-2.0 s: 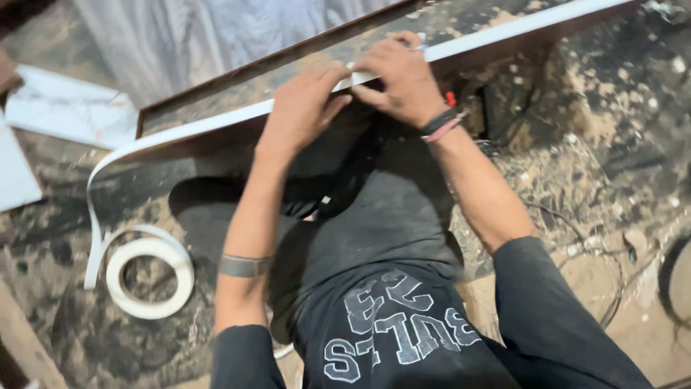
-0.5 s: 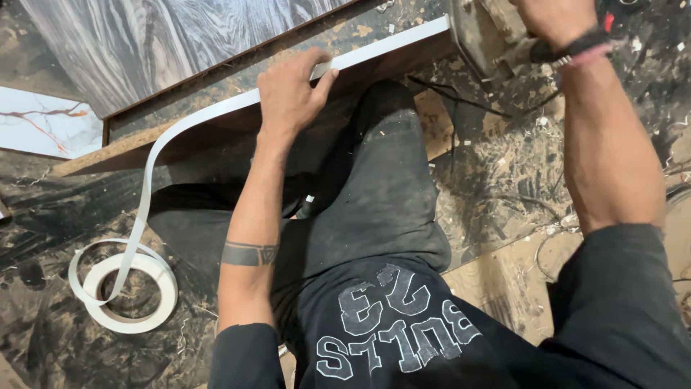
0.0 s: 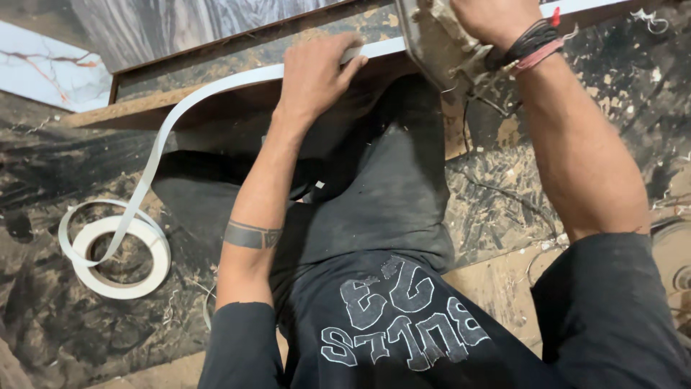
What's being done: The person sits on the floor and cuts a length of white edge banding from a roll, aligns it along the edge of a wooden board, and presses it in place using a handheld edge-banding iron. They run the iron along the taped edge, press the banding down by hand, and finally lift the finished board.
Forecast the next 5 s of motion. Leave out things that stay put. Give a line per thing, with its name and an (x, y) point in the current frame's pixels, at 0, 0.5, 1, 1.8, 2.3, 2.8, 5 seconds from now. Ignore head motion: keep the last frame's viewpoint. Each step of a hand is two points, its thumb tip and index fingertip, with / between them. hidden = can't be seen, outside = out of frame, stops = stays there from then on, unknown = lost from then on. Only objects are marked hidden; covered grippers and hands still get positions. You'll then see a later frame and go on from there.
metal iron with black handle: hidden (367, 54) (531, 37) (332, 73) (298, 77) (512, 38) hidden
white edge banding strip: (254, 76) (197, 95) (306, 65) (254, 74) (221, 78) (279, 69) (260, 74)
long dark brown wooden board: (383, 65) (428, 60) (417, 61) (387, 66) (375, 67) (410, 61) (402, 66)
left hand: (363, 59)/(354, 44) (296, 77)/(283, 63) (291, 80)/(280, 64) (236, 90)/(222, 80) (187, 98)/(175, 90) (183, 103)/(170, 92) (111, 122)/(101, 108)

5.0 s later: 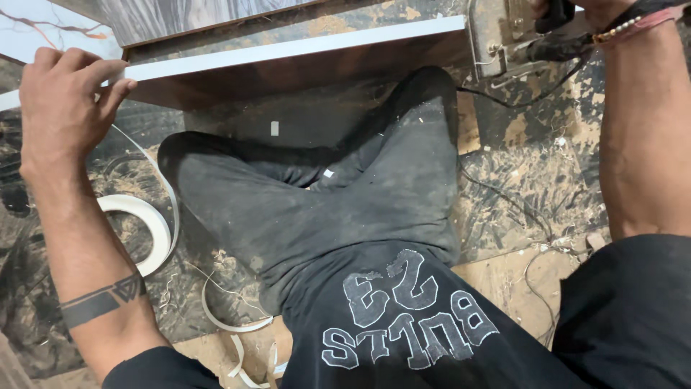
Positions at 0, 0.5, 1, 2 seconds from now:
metal iron with black handle: hidden (351, 52) (277, 59) (503, 32)
white edge banding strip: (281, 51) (230, 56) (200, 59) (284, 48)
long dark brown wooden board: (426, 52) (408, 51) (361, 57) (426, 51)

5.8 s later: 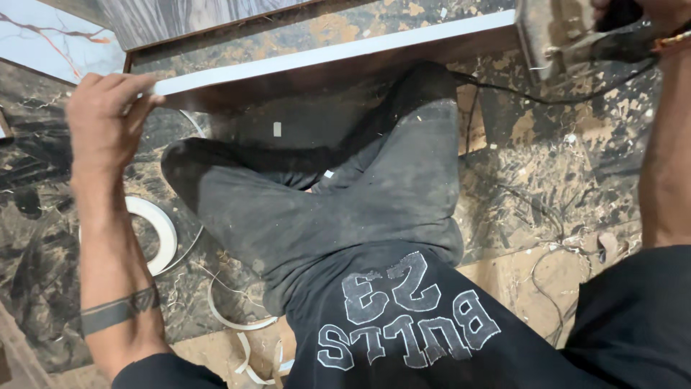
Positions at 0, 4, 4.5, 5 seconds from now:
metal iron with black handle: hidden (205, 92) (205, 94) (221, 89)
white edge banding strip: (302, 58) (397, 35) (386, 38) (391, 36)
long dark brown wooden board: (443, 49) (443, 56) (428, 57) (430, 58)
left hand: (162, 96)/(153, 79) (145, 67)/(151, 53) (143, 69)/(149, 53) (120, 73)/(147, 49)

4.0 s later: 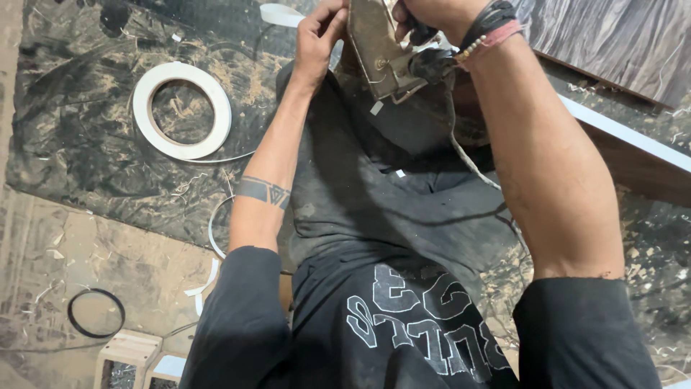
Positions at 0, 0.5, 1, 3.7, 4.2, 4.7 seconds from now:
metal iron with black handle: (389, 49) (388, 50) (400, 54) (527, 109) (373, 45) (506, 90)
white edge banding strip: (578, 111) (568, 108) (573, 109) (462, 67) (550, 99) (492, 78)
long dark brown wooden board: (605, 151) (593, 144) (591, 145) (569, 139) (577, 137) (599, 148)
left hand: outside outside outside (341, 24)/outside stops
right hand: outside/(379, 4) outside/(375, 7) outside/(398, 16) (552, 64)/(551, 80) (359, 5)/(362, 13) unknown

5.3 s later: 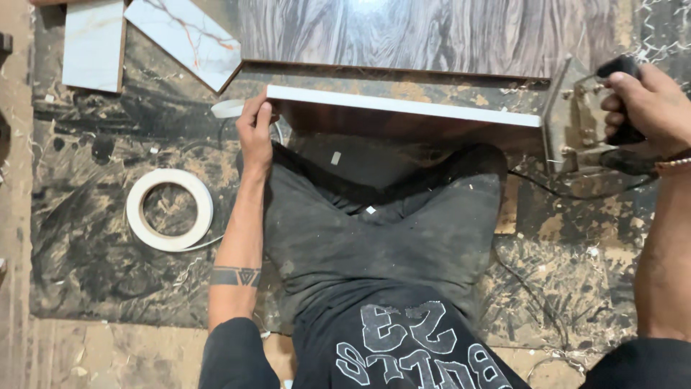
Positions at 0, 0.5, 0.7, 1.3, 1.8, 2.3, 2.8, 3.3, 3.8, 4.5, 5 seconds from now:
metal iron with black handle: (588, 119) (521, 113) (423, 108) (295, 102) (483, 112) (654, 185) (582, 250) (546, 190) (528, 184) stops
white edge banding strip: (416, 108) (419, 107) (379, 101) (443, 107) (403, 106) (413, 116) (397, 110) (404, 116) (400, 113) (366, 94) (406, 98)
long dark brown wooden board: (524, 135) (473, 131) (563, 144) (492, 136) (515, 135) (513, 141) (462, 132) (472, 136) (519, 136) (489, 124) (471, 120)
left hand: (267, 93)/(272, 75) (272, 110)/(271, 78) (274, 111)/(271, 75) (268, 102)/(273, 73) (262, 82)/(272, 84) (252, 91)/(262, 94) (245, 88)/(253, 89) (250, 88)/(254, 90) (256, 86)/(264, 86) unknown
right hand: (611, 78)/(609, 80) (531, 74)/(522, 77) (421, 65)/(426, 57) (270, 55)/(287, 47) (477, 69)/(487, 73) (662, 152)/(662, 168) (566, 223)/(572, 224) (545, 161)/(552, 164) unknown

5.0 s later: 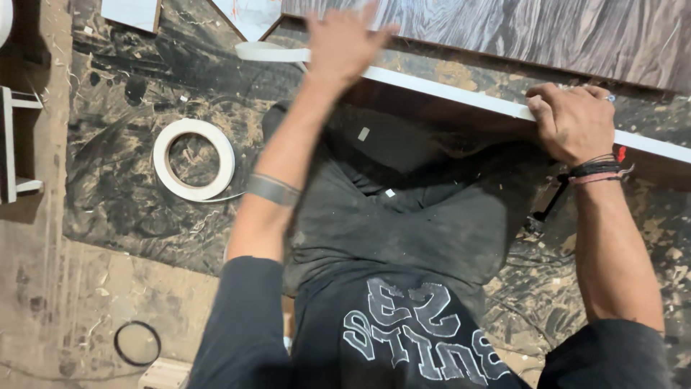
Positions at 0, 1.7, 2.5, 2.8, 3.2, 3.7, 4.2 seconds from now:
white edge banding strip: (443, 91) (461, 115) (449, 107) (435, 98) (446, 96) (477, 98) (458, 98)
long dark brown wooden board: (507, 123) (555, 153) (537, 143) (539, 143) (538, 138) (535, 133) (553, 140)
left hand: (433, 36)/(409, 4) (347, 22)/(349, 27) (401, 41)/(375, 24) (562, 120)/(566, 52) (359, 91)/(365, 29) (350, 84)/(349, 33) (346, 88)/(345, 35)
right hand: (535, 102)/(537, 103) (563, 85)/(562, 88) (628, 95)/(602, 112) (637, 81)/(599, 108) (636, 82)/(607, 102) (370, 79)/(383, 26) (496, 120)/(525, 77)

